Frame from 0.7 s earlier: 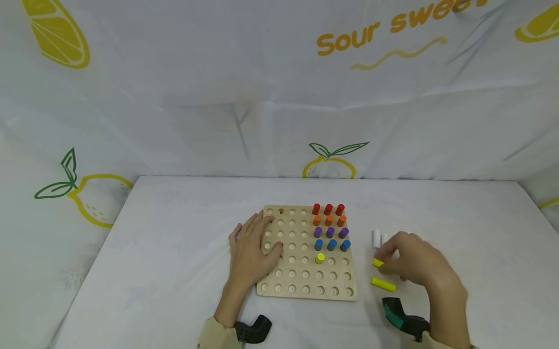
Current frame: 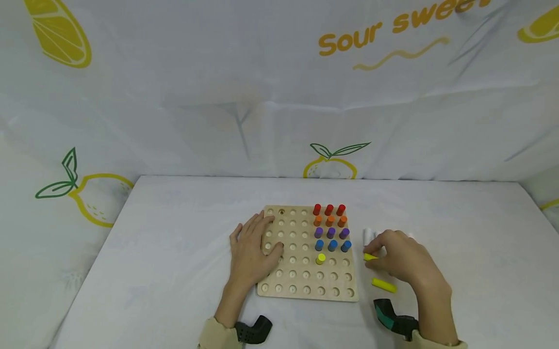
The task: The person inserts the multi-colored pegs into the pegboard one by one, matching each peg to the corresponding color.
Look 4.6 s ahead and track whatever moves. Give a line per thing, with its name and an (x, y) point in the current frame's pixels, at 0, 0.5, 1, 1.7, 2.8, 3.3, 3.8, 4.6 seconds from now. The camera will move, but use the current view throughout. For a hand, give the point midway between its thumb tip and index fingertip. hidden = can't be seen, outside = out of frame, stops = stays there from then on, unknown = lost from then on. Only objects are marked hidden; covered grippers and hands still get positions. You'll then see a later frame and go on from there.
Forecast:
yellow peg: (369, 257) (369, 255) (362, 254) (351, 255) (334, 260) stops
right hand: (374, 262) (373, 261) (366, 263) (356, 262) (338, 267) (339, 268) (339, 266) (346, 263)

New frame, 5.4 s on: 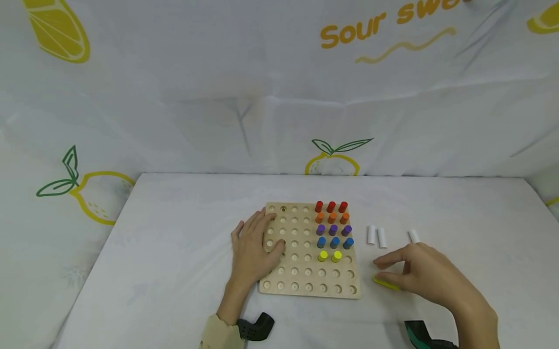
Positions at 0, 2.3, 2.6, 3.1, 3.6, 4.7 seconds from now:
yellow peg: (386, 283) (378, 268) (373, 264) (357, 254) (349, 255) (350, 257)
right hand: (382, 278) (378, 272) (374, 269) (361, 261) (353, 261) (354, 264)

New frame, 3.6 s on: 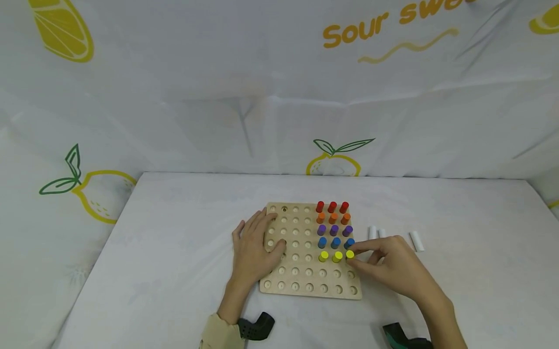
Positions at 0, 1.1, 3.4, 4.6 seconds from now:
right hand: (354, 262) (354, 265) (381, 241) (377, 243)

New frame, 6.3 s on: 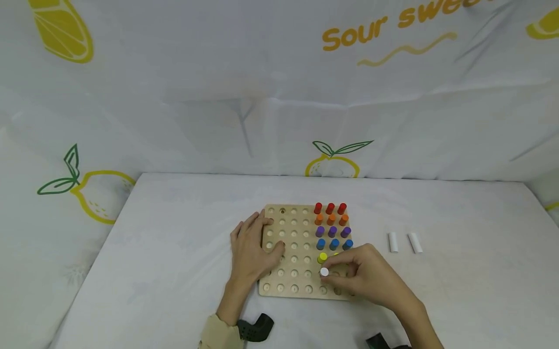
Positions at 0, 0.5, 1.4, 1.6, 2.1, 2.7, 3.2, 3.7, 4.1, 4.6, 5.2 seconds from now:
right hand: (328, 280) (326, 280) (327, 281) (327, 281) (327, 279) (342, 258) (375, 237) (394, 233) (401, 239) (401, 245) (400, 247)

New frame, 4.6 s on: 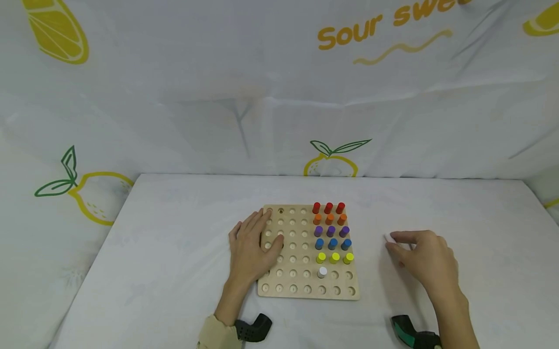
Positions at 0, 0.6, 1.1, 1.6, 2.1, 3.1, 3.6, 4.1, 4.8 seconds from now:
white peg: (390, 239) (391, 241) (392, 241) (386, 237) (376, 237) (362, 251) (352, 260) (342, 267) (336, 274)
right hand: (399, 244) (398, 246) (398, 245) (393, 242) (383, 243) (368, 258) (357, 268) (348, 274) (341, 282)

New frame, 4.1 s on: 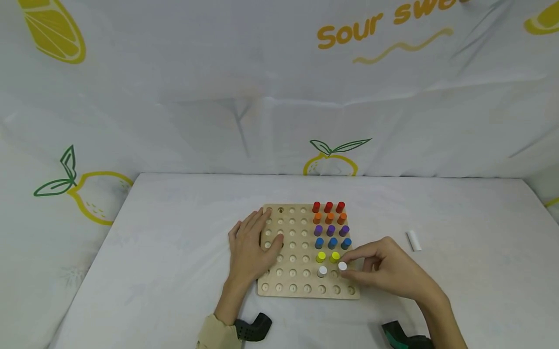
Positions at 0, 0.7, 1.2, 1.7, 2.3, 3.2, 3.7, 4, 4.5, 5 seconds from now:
right hand: (348, 274) (341, 281) (340, 283) (344, 281) (374, 245) (410, 230) (420, 236) (421, 240) (418, 242) (414, 242)

